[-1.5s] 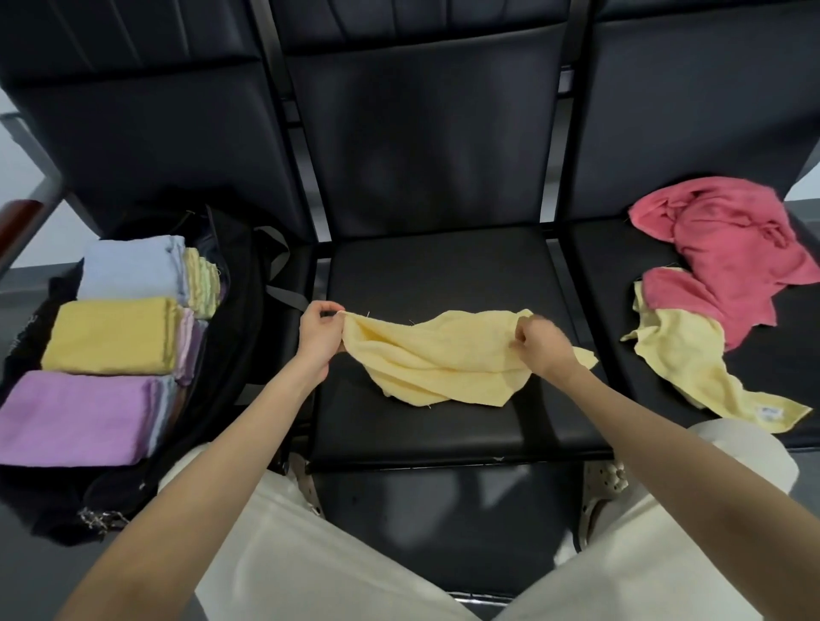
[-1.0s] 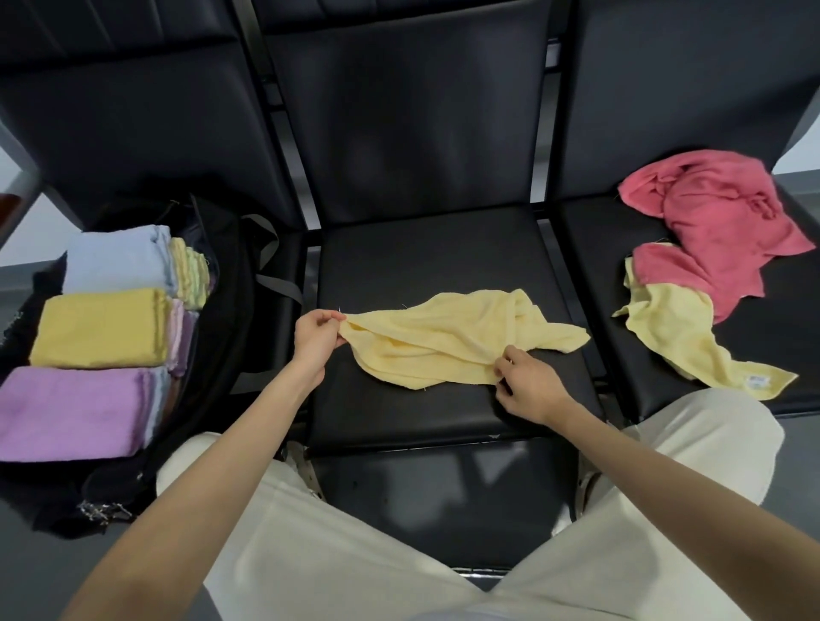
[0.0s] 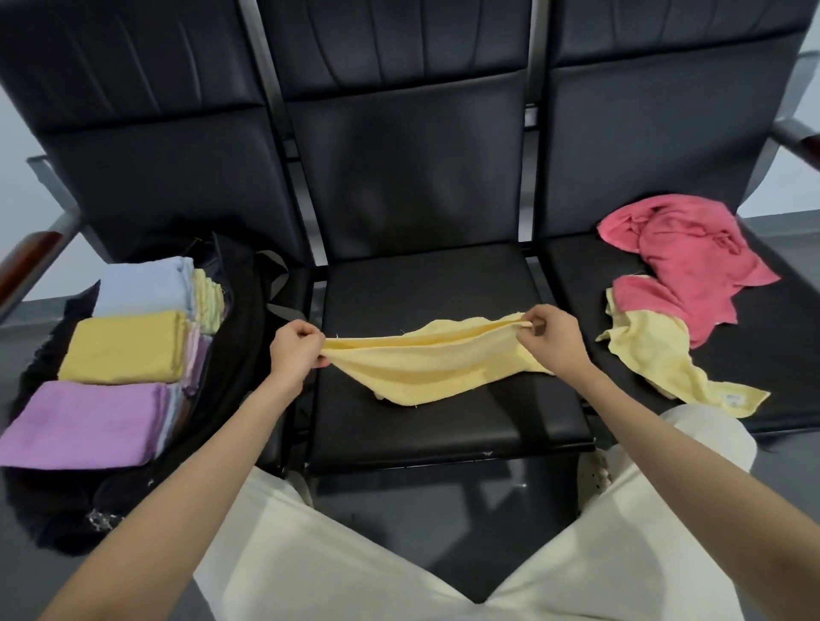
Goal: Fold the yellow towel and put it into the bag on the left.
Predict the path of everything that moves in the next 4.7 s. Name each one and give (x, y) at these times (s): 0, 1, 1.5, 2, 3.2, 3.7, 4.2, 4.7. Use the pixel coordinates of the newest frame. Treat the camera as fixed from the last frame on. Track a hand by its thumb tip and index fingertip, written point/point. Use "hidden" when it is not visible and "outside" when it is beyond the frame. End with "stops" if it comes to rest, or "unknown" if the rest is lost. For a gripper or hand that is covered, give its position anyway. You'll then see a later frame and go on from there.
pale yellow towel: (429, 362) (433, 350) (423, 311) (422, 248) (417, 348) (418, 344) (417, 346) (433, 348)
left hand: (318, 340)/(323, 338) (292, 307)/(295, 313) (247, 207)/(254, 210) (278, 150)/(294, 160) (410, 430)/(411, 410) (494, 393)/(494, 389) (482, 401)/(478, 399) (493, 413)/(477, 390)
right hand: (522, 329)/(521, 326) (544, 310)/(539, 304) (581, 209)/(577, 202) (548, 155)/(545, 150) (506, 403)/(509, 392) (526, 372)/(525, 372) (491, 286)/(508, 289) (510, 272)/(523, 276)

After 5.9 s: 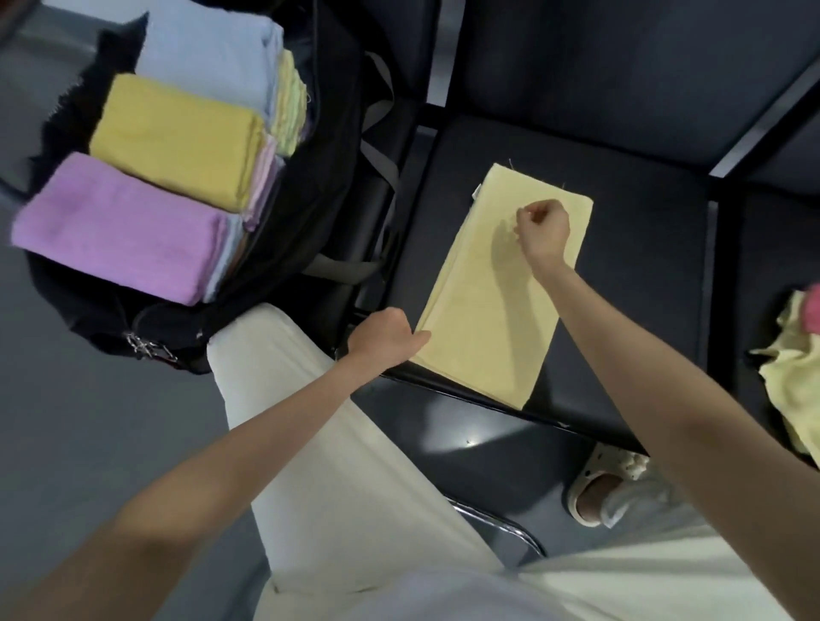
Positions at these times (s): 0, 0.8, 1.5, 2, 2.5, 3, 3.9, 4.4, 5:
pale yellow towel: (502, 288) (512, 331) (513, 300) (513, 298) (522, 344) (508, 336) (420, 237) (206, 22) (227, 40)
left hand: (425, 334)/(405, 346) (449, 400)/(443, 404) (468, 297)/(461, 298) (439, 354)/(451, 342) (463, 360)/(465, 352) (465, 296)/(450, 272) (375, 204)/(358, 197) outside (181, 22)/outside
right hand: (524, 213)/(527, 211) (542, 421)/(547, 428) (563, 318)/(575, 325) (555, 378)/(549, 350) (570, 380)/(577, 384) (576, 316)/(584, 315) (478, 250)/(488, 249) (260, 22)/(282, 23) (343, 85)/(372, 63)

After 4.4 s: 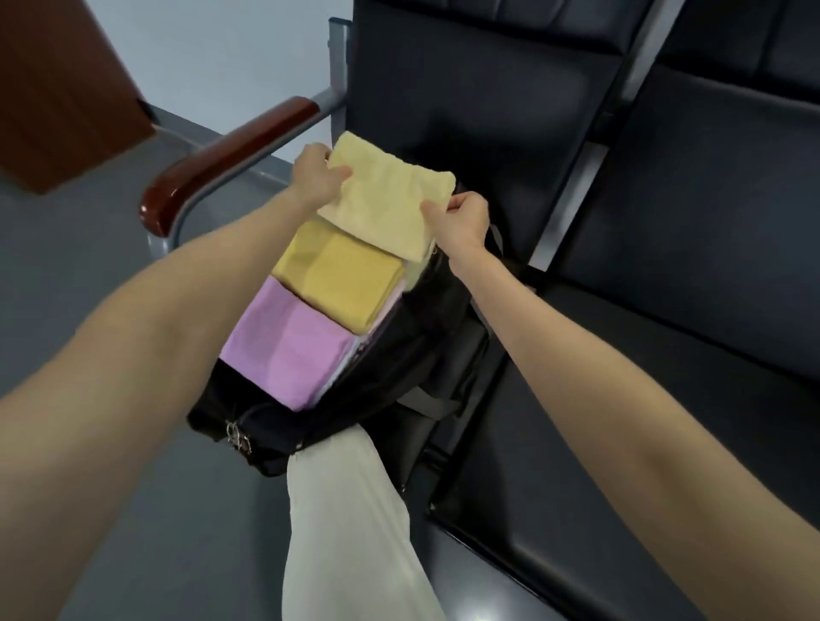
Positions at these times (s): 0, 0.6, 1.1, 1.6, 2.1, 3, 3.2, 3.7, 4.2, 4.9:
pale yellow towel: (384, 196) (389, 208) (361, 198) stops
pale yellow towel: outside outside outside outside outside outside (771, 563) (663, 537) (650, 538) (710, 519)
left hand: (349, 165)/(334, 165) (367, 194)/(358, 169) (663, 405)/(670, 374) outside outside outside (707, 420)/(726, 423) (521, 425)/(523, 414) (641, 470)/(631, 450) (723, 404)/(731, 420)
right hand: (427, 204)/(443, 207) (476, 254)/(500, 240) (797, 528)/outside outside outside outside outside (672, 611)/(665, 616) (742, 531)/(736, 520) (813, 557)/outside

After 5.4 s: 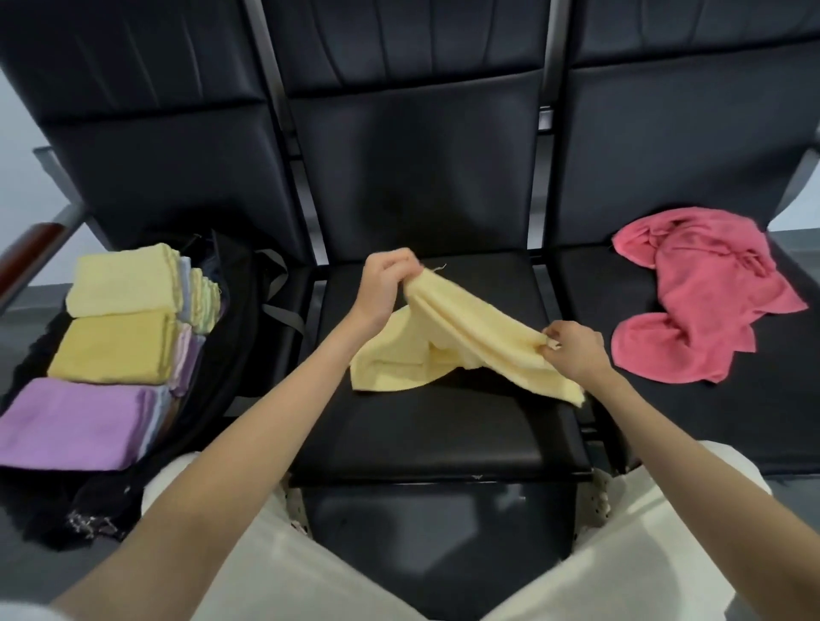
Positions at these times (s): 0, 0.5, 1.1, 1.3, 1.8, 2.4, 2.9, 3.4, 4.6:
pale yellow towel: (455, 330) (425, 397) (452, 403) (450, 402) (456, 406) (439, 396) (442, 381) (431, 336) (420, 330)
left hand: (418, 269)/(409, 288) (341, 421)/(320, 435) (450, 358)/(446, 355) (466, 348)/(463, 351) (482, 364)/(472, 350) (347, 418)/(333, 422) (307, 381)/(310, 377) (264, 245)/(268, 235) (303, 360)/(313, 360)
right hand: (547, 345)/(545, 342) (514, 381)/(508, 383) (523, 380)/(520, 379) (516, 378)/(512, 377) (492, 372)/(494, 352) (492, 376)/(494, 373) (519, 331)/(519, 331) (591, 223)/(589, 220) (517, 336)/(515, 338)

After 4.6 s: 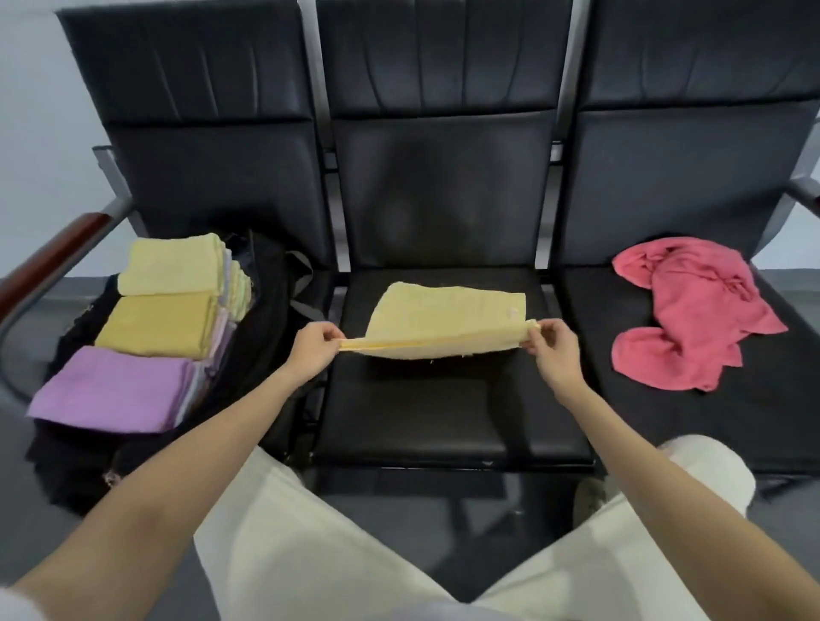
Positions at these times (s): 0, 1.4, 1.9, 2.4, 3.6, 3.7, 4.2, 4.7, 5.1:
pale yellow towel: (445, 323) (443, 345) (447, 347) (426, 354) (421, 373) (421, 374) (424, 387) (424, 372) (425, 371)
left hand: (336, 344)/(345, 345) (487, 393)/(482, 398) (493, 409)/(486, 397) (429, 422)/(415, 412) (386, 440)/(369, 449) (384, 445)/(368, 451) (387, 439)/(384, 437) (394, 377)/(391, 380) (389, 424)/(395, 414)
right hand: (531, 332)/(530, 333) (521, 340)/(522, 353) (523, 316)/(534, 312) (454, 286)/(457, 282) (448, 434)/(466, 445) (451, 440)/(465, 453) (473, 436)/(480, 430) (455, 378)/(462, 381) (467, 423)/(459, 406)

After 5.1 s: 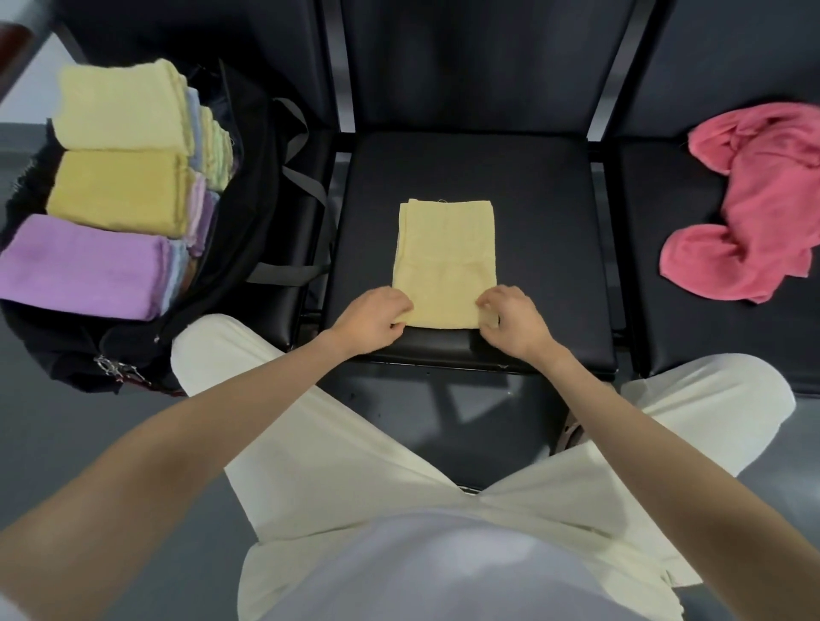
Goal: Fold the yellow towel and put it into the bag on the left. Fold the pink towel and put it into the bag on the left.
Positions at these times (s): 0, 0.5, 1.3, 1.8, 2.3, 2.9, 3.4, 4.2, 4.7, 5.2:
pale yellow towel: (446, 264) (444, 285) (444, 303) (401, 276) (53, 231) (79, 265) (47, 271) hidden hidden hidden
pink towel: (760, 202) (760, 202) (760, 202) (760, 202) (760, 202) (760, 202) (760, 202) (760, 202) (788, 210) (708, 223)
left hand: (400, 319)/(407, 308) (406, 328)/(406, 318) (404, 294)/(380, 280) (367, 266)/(355, 265) (14, 214)/outside (43, 233)/(21, 196) (391, 218)/(384, 181) (670, 286)/(680, 269) (727, 232)/(741, 234) (607, 137)/(627, 143)
right hand: (486, 322)/(479, 303) (483, 329)/(490, 326) (484, 293)/(501, 285) (435, 273)/(449, 272) (125, 229)/(161, 217) (152, 259)/(184, 238) (510, 260)/(533, 235) (729, 308)/(745, 280) (733, 272)/(734, 255) (696, 259)/(706, 262)

